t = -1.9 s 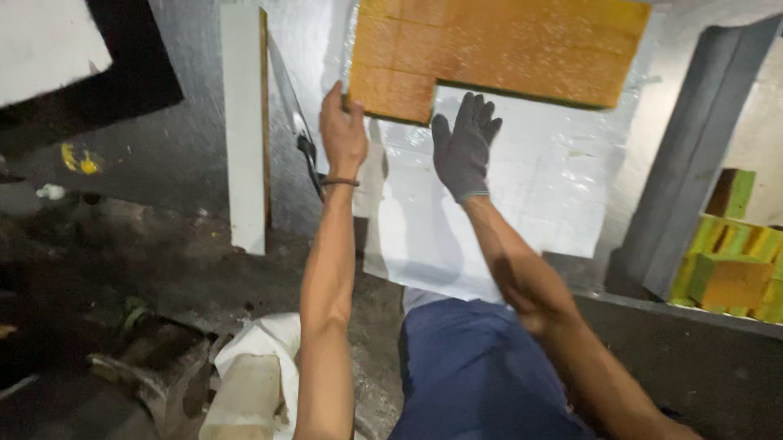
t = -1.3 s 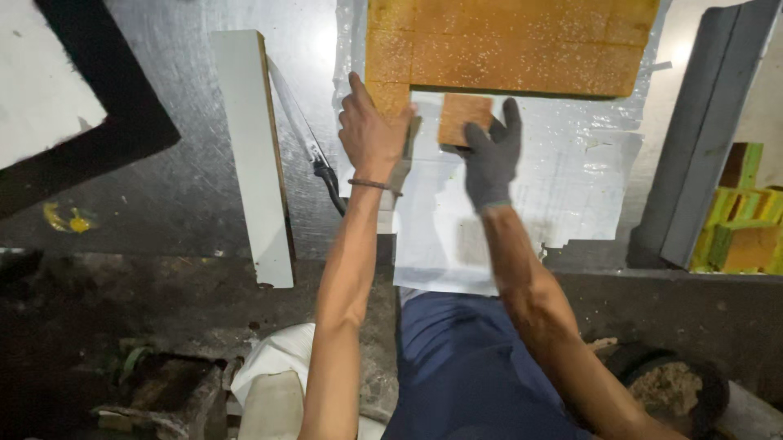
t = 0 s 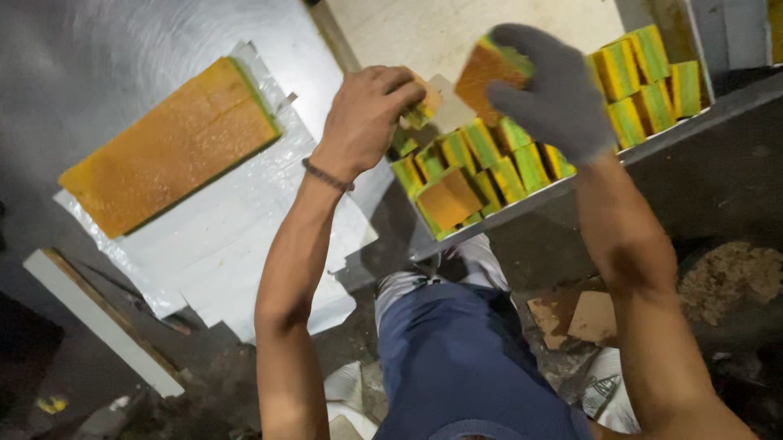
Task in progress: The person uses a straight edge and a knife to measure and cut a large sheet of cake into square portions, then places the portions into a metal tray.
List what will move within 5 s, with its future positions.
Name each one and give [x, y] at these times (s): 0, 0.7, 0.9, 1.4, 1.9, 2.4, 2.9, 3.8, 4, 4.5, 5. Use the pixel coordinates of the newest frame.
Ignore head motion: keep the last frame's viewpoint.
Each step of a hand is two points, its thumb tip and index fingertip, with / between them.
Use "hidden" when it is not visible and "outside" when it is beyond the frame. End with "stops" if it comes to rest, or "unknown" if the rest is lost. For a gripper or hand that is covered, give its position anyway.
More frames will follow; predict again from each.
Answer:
square layered cake piece: [420, 105] [417, 100] [409, 106] [392, 147] stops
square layered cake piece: [491, 79] [437, 102] [431, 106] [423, 120] [411, 140] stops
square layered cake piece: [250, 126] [250, 126] [250, 126] [250, 126] [297, 111] [195, 215] [188, 240] [441, 98] [424, 113] [425, 117] [377, 142]
square layered cake piece: [218, 147] [218, 147] [218, 147] [218, 147] [218, 147] [218, 147] [263, 140] [471, 68] [438, 78] [449, 93] [395, 130]
left hand: [396, 112]/[410, 99] [426, 140]/[408, 75] [424, 151]/[405, 77] [364, 160]/[328, 105] [274, 207]/[246, 179] [166, 244]/[176, 191] [217, 256]/[177, 219] [433, 113]/[448, 109] [406, 109]/[423, 93] [434, 126]/[430, 80] [261, 184]/[233, 147]
right hand: [488, 93]/[491, 35] [426, 112]/[426, 87] [424, 119]/[429, 94] [385, 94]/[379, 55] [286, 118]/[313, 95] [229, 164]/[239, 132] [251, 159]/[272, 124] [466, 81]/[481, 39] [434, 101]/[446, 62] [450, 112]/[437, 74] [292, 206]/[292, 164]

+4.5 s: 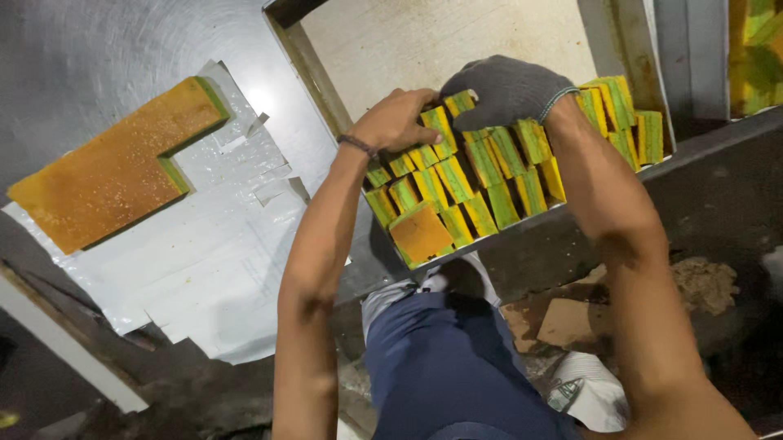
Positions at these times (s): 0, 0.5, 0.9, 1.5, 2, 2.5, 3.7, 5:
square layered cake piece: [438, 132] [391, 171] stops
square layered cake piece: [461, 108] [413, 158] stops
square layered cake piece: [161, 183] [161, 183] [161, 183] [69, 315] [112, 320] [276, 208] [450, 116] hidden
square layered cake piece: [131, 200] [131, 200] [131, 200] [131, 200] [123, 217] [374, 123] [471, 106] hidden
square layered cake piece: [100, 216] [100, 216] [100, 216] [100, 216] [100, 216] [100, 216] [100, 216] [86, 237]
left hand: [444, 140]/[439, 93] [270, 198]/[240, 161] [182, 260]/[157, 242] [79, 332]/[82, 279] [145, 312]/[116, 281] [320, 216]/[234, 161] [465, 148]/[434, 53] [93, 244]/[56, 250]
right hand: [462, 126]/[448, 89] [306, 222]/[304, 179] [194, 183]/[208, 146] [132, 225]/[144, 187] [139, 220]/[155, 180] [384, 137]/[408, 78] [478, 113]/[456, 63] [93, 244]/[106, 209]

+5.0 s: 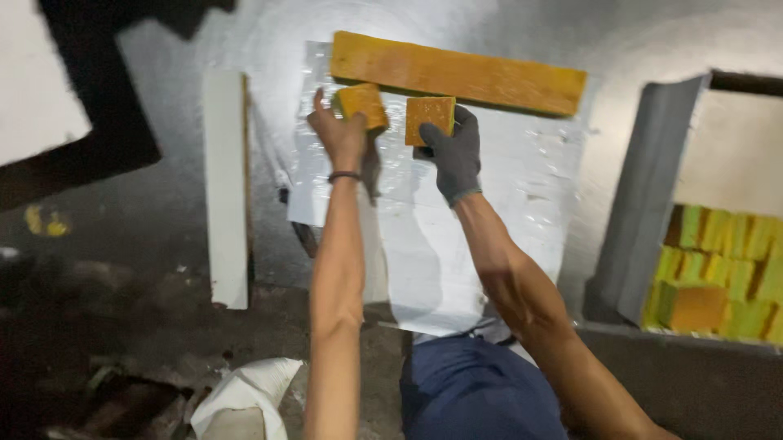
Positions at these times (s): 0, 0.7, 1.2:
square layered cake piece: [429, 120] outside outside
square layered cake piece: [362, 106] [713, 230] hidden
left hand: [358, 116]/[321, 93] [703, 217]/[718, 191] [770, 262]/[748, 254]
right hand: [427, 129]/[446, 111] outside outside

